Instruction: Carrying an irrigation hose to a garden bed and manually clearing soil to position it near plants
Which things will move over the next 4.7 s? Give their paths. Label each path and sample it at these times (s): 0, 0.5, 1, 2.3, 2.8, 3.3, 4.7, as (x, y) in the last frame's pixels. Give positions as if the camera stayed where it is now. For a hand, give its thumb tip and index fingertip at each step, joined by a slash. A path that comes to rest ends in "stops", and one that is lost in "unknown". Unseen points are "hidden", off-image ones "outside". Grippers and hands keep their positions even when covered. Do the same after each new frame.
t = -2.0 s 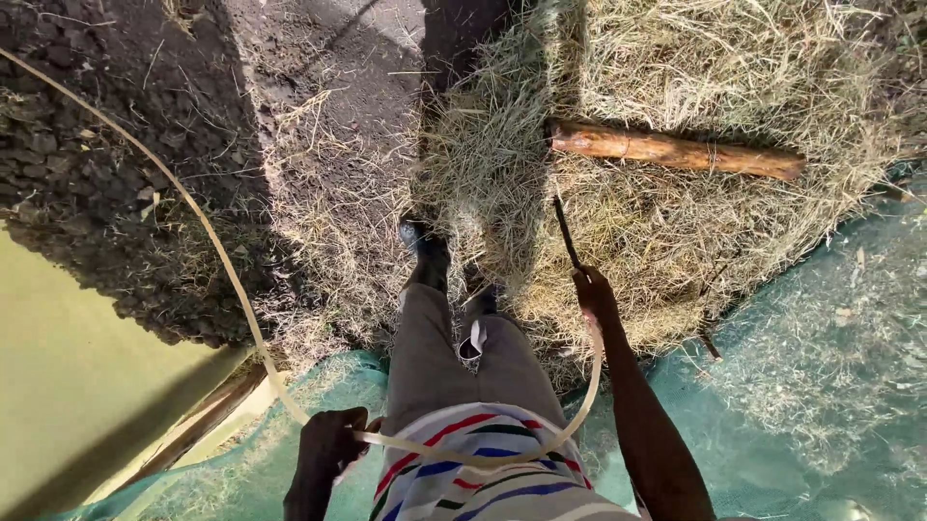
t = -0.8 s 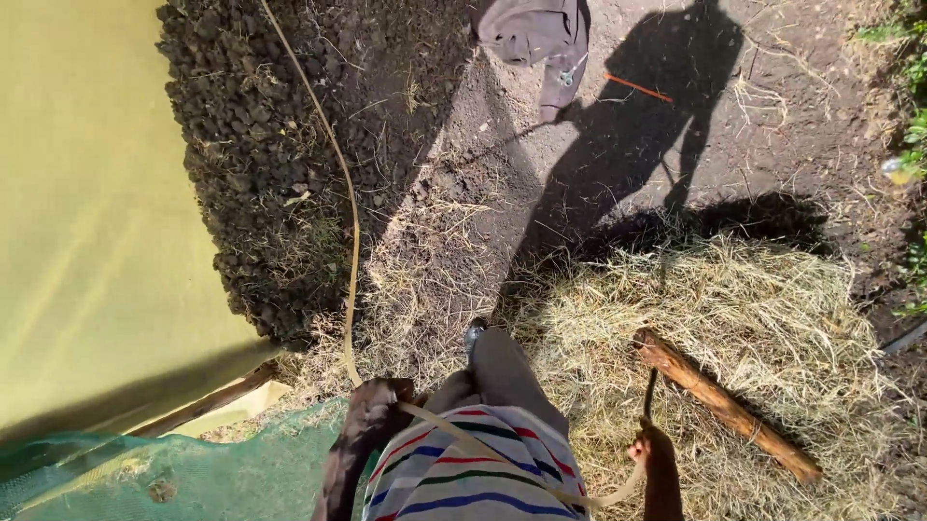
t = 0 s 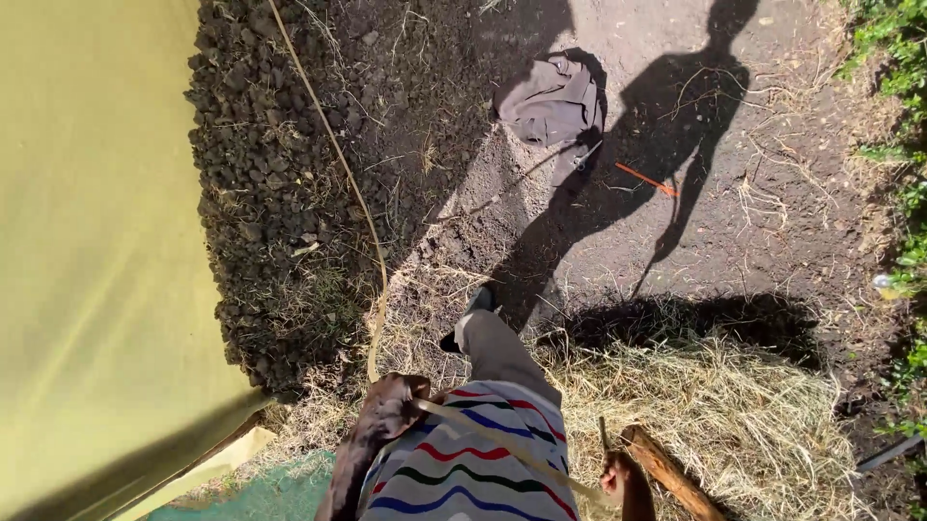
beige hose with black nozzle: (500, 441) (488, 325) (412, 134) outside outside outside outside
left hand: (441, 395)/(423, 407) (367, 283)/(363, 298) (332, 120)/(310, 132) unknown
right hand: (604, 450)/(601, 464) (535, 231)/(529, 234) (463, 45)/(471, 61) outside outside outside outside

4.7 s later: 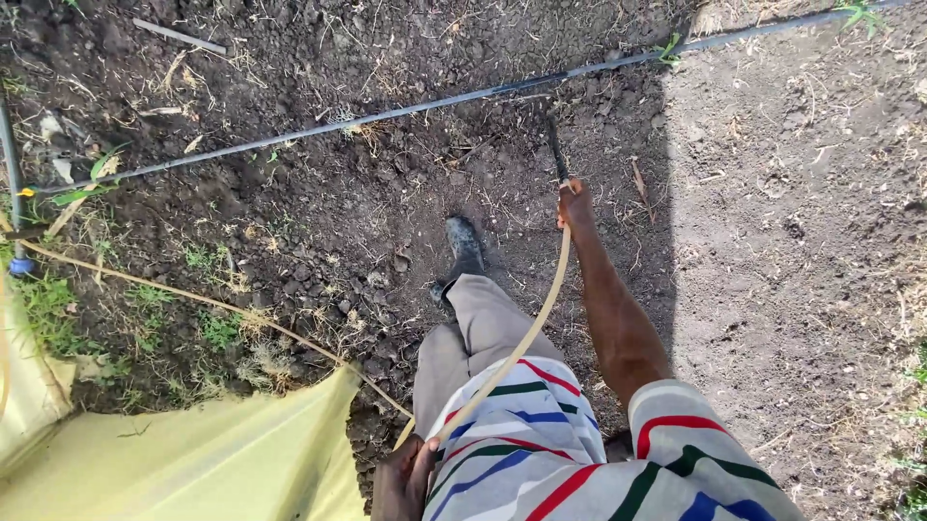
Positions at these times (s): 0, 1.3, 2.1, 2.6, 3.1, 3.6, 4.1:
beige hose with black nozzle: (521, 347) (526, 351) (538, 360) (493, 380) (411, 385) (386, 393) (331, 379)
left hand: (438, 440)/(424, 475) (434, 447)/(417, 484) (439, 457)/(422, 494) (391, 482)/(383, 514) (309, 493)/outside (279, 497)/outside (273, 469)/(272, 488)
right hand: (563, 186)/(564, 183) (565, 197)/(568, 193) (560, 201)/(558, 203) (445, 213)/(451, 207) (386, 219)/(396, 210) (377, 224)/(387, 212) (325, 252)/(324, 252)

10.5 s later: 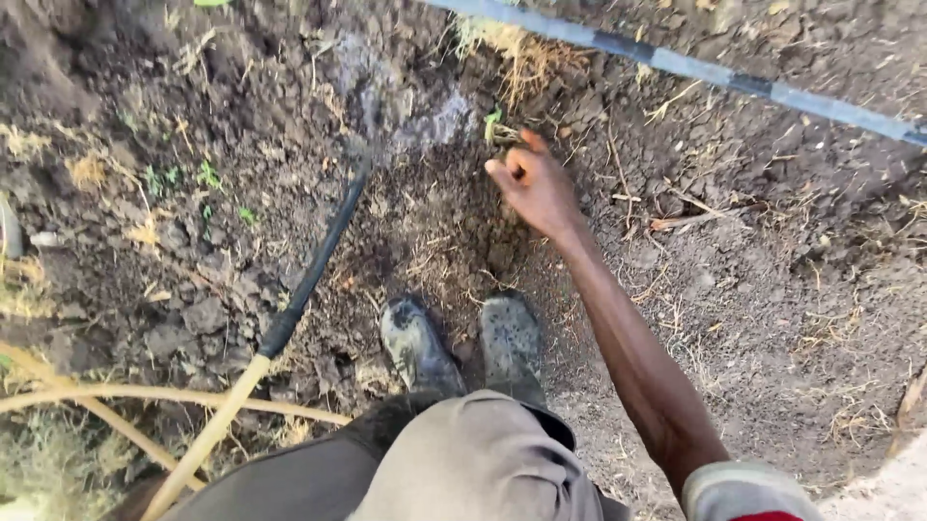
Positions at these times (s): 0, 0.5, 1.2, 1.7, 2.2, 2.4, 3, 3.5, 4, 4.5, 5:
beige hose with black nozzle: hidden hidden (218, 406) (225, 409) (229, 413) (228, 409) (231, 407) stops
right hand: (491, 167)/(516, 178) (512, 140)/(524, 136) (506, 149)/(512, 146) (501, 148)/(514, 137) (501, 135)/(515, 131) (503, 128)/(519, 134) (510, 136)/(531, 138) (496, 136)/(528, 137) (505, 134)/(505, 116) (496, 163)/(497, 157) (560, 153)/(553, 138)

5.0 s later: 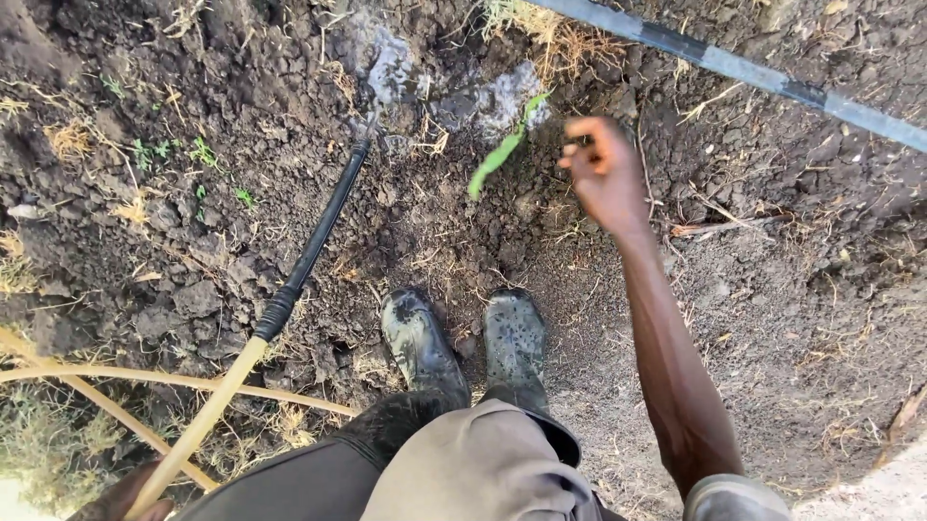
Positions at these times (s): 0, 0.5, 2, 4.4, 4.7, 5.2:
beige hose with black nozzle: (222, 395) (228, 386) (154, 380) (422, 337) (613, 344) (629, 374)
left hand: (168, 455)/(165, 498) (139, 464)/(130, 500) (162, 477)/(158, 422) (333, 378)/(384, 353) (585, 407)/(580, 413) (573, 476)/(566, 426)
right hand: (571, 153)/(564, 136) (524, 176)/(527, 161) outside (630, 161)/(654, 157) (779, 233)/(778, 231) (910, 245)/(902, 239)

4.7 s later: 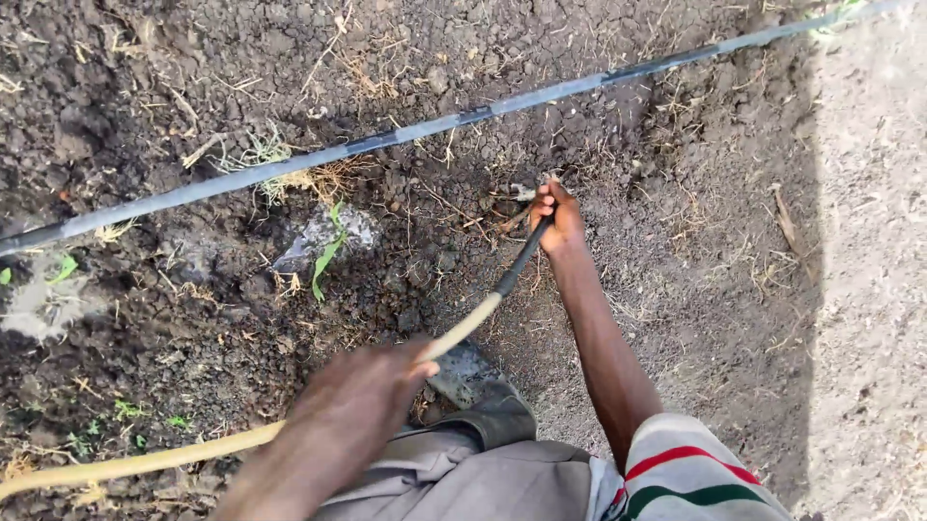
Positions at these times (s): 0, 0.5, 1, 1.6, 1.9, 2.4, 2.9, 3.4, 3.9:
beige hose with black nozzle: (463, 327) (482, 339) outside outside outside outside outside outside outside
left hand: (414, 378)/(425, 385) (397, 423)/(417, 400) outside unknown
right hand: (541, 183)/(539, 182) (613, 139)/(606, 138) (680, 190)/(661, 200) (830, 262)/(816, 262) (833, 213)/(817, 197) (817, 162)/(805, 136) (781, 206)/(753, 193) (737, 241)/(719, 238) (789, 245)/(772, 232)

